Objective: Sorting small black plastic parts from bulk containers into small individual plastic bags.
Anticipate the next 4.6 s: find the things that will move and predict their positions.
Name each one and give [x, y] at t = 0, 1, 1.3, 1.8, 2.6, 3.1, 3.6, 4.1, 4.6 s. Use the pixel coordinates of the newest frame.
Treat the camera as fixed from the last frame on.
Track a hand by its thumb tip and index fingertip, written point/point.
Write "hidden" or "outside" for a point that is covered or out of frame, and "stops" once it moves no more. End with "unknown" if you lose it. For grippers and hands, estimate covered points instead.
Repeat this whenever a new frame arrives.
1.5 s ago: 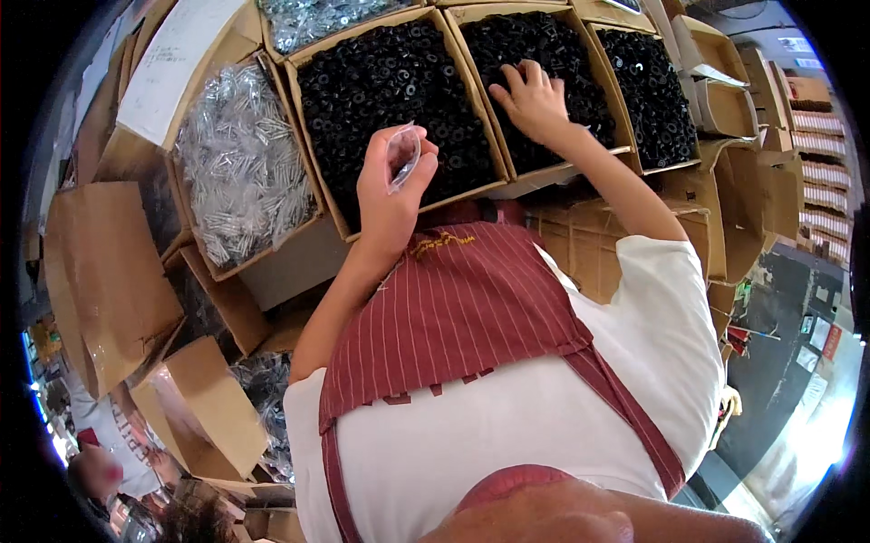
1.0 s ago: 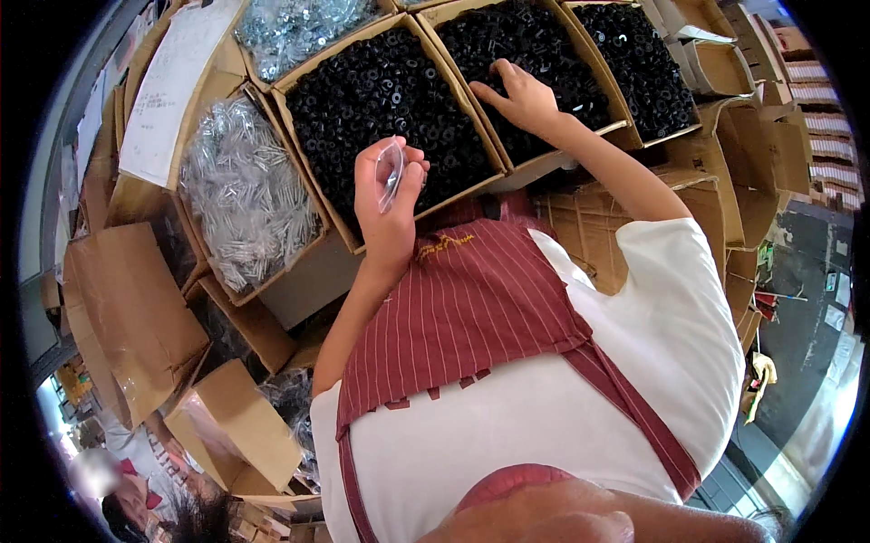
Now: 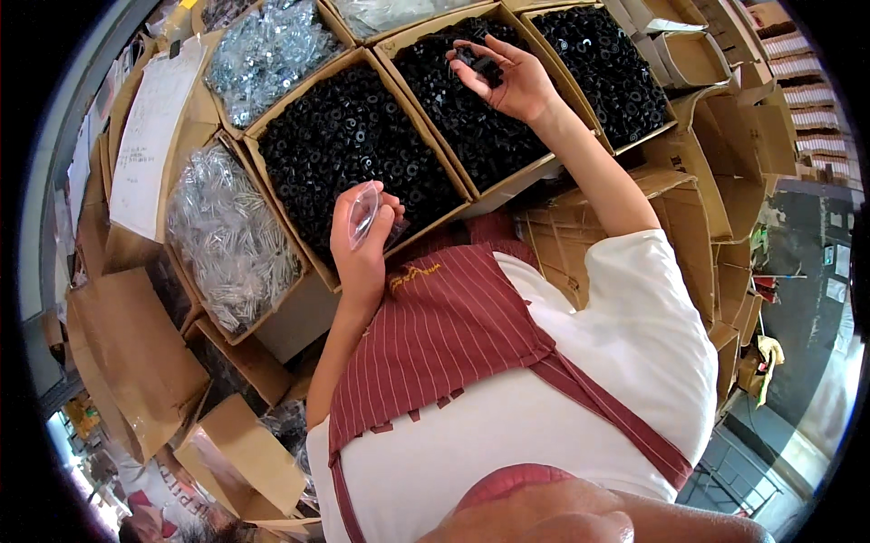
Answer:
small clear zip bag: [366, 219] [365, 218] [364, 218] [368, 217] [379, 212] [392, 206] [402, 217] [380, 215] [379, 212]
handful of small black plastic parts: [480, 64] [475, 74] [478, 75] hidden hidden [412, 158] [394, 197] [378, 195] [350, 213]
left hand: [386, 206]/[382, 184] [384, 206]/[382, 185] [384, 207]/[382, 186] [388, 207]/[386, 187] [401, 210]/[396, 187] [415, 204]/[405, 188] [430, 221]/[417, 200] [408, 209]/[395, 193] [403, 208]/[383, 177]
right hand: [498, 39]/[466, 45] [481, 66]/[446, 49] [485, 63]/[455, 50] [467, 89]/[469, 77] [461, 77]/[463, 68] [420, 159]/[407, 150] [350, 180]/[343, 202] [367, 188]/[310, 201] [394, 209]/[281, 197]

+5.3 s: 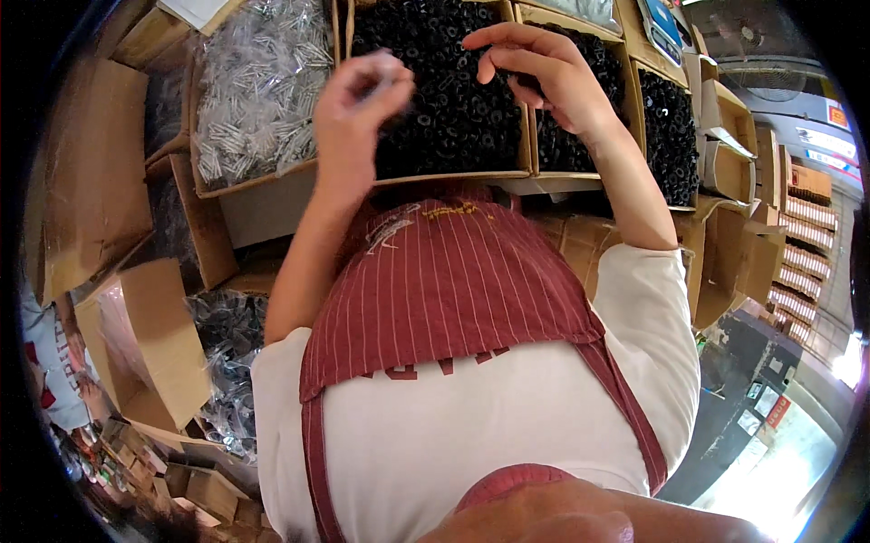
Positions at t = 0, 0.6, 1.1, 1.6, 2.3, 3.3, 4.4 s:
small clear zip bag: [379, 81] [369, 117] [381, 108] [448, 129] [460, 132] [467, 134] [458, 138]
handful of black plastic washers: hidden hidden [501, 54] [518, 109] [500, 91] hidden hidden
left hand: [404, 85]/[395, 66] [344, 74]/[366, 57] [329, 56]/[395, 34] [484, 144]/[480, 107] [492, 153]/[494, 120] [497, 155]/[493, 124] [486, 143]/[494, 108]
right hand: [499, 53]/[469, 43] [449, 87]/[448, 70] [489, 63]/[486, 46] [478, 109]/[458, 87] [515, 100]/[443, 70] [478, 96]/[439, 90] outside

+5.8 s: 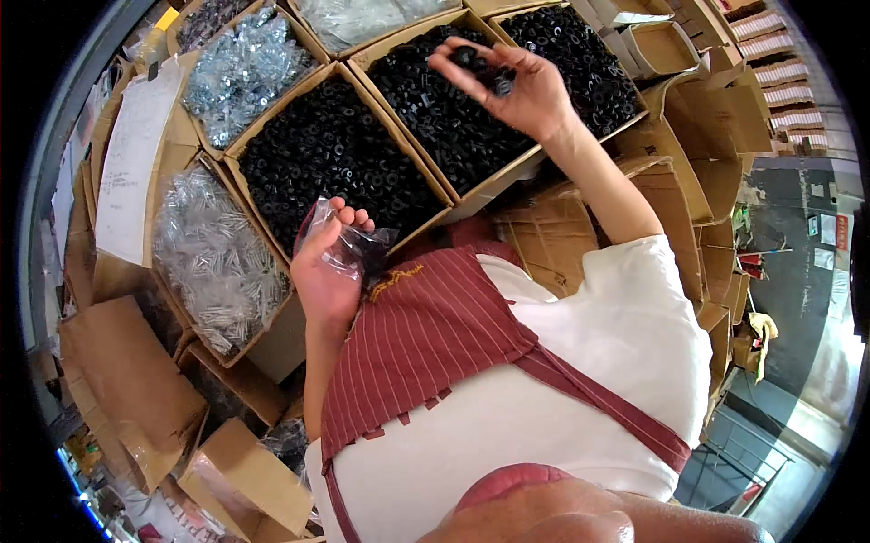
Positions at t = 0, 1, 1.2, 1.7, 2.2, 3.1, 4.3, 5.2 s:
small clear zip bag: [345, 244] [363, 233] [383, 223] [375, 227] [379, 230] [380, 229] [359, 241] [476, 221]
handful of round black plastic caps: [483, 69] [423, 150] [394, 177] [393, 205] [360, 199] hidden hidden hidden
left hand: [332, 221]/[338, 201] [366, 217]/[370, 200] [404, 223]/[401, 201] [398, 228]/[383, 195] [401, 229]/[394, 202] [405, 229]/[384, 199] [354, 231]/[348, 235] [311, 296]/[329, 278]
right hand: [504, 46]/[463, 44] [413, 129]/[377, 133] [377, 159]/[353, 176] [362, 211]/[330, 224] [377, 198]/[298, 193] [369, 238]/[293, 255] [369, 225]/[358, 214] [470, 251]/[444, 232]

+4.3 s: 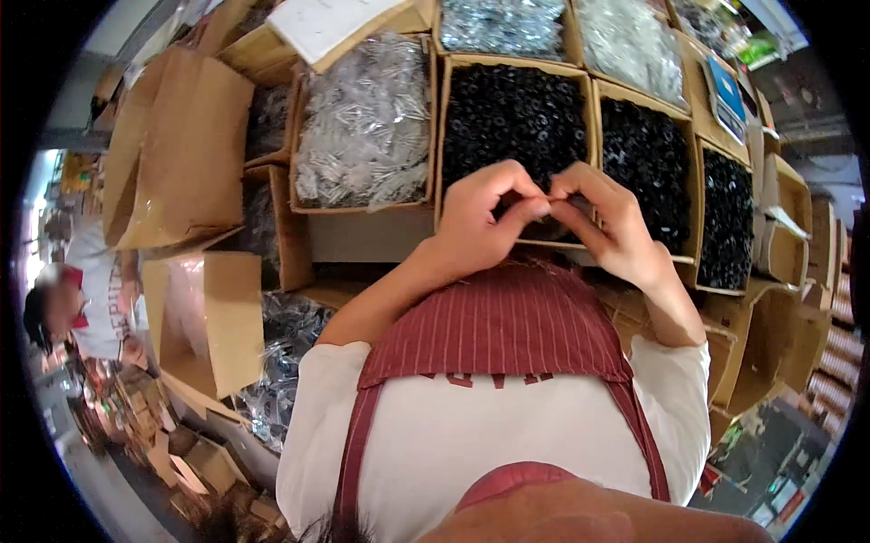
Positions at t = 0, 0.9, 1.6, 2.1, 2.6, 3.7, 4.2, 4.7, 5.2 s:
small clear zip bag: [541, 214] [624, 272] hidden hidden hidden hidden hidden hidden hidden
small clear zip bag: hidden hidden hidden [246, 211] [399, 183] [455, 221] [470, 212] [465, 183] [462, 193]
left hand: [542, 204]/[535, 203] [488, 219]/[510, 219] [181, 297]/[175, 305] [241, 207]/[247, 194] [394, 187]/[388, 156] [453, 200]/[444, 192] [477, 209]/[467, 200] [456, 193]/[466, 152] [474, 208]/[467, 160]
right hand: [558, 210]/[561, 196] [608, 289]/[598, 261] [679, 273]/[680, 236] [557, 236]/[528, 176] [426, 190]/[439, 154] [474, 213]/[464, 173] [509, 209]/[484, 185] [508, 239]/[468, 209] [525, 132]/[544, 106]

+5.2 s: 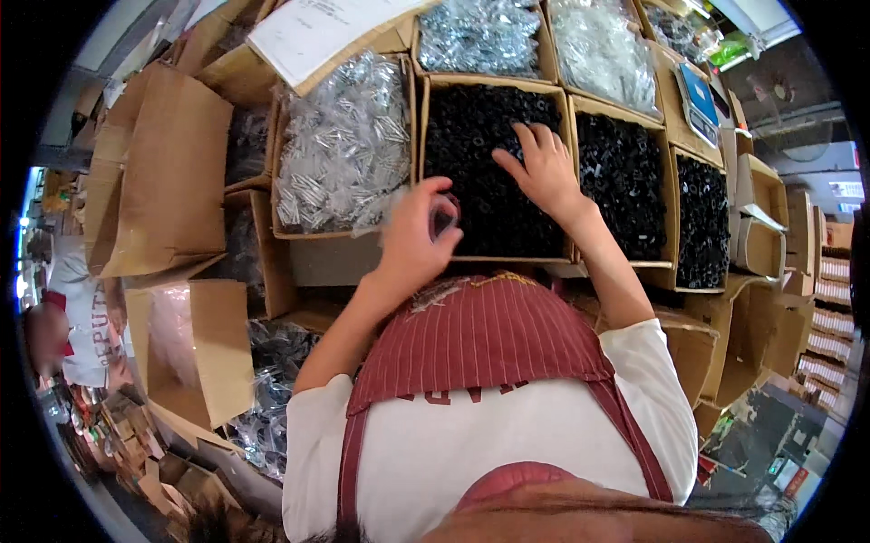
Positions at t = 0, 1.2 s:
left hand: [455, 232]/[447, 185] [506, 264]/[508, 238]
right hand: [502, 152]/[519, 126] [494, 143]/[510, 143]

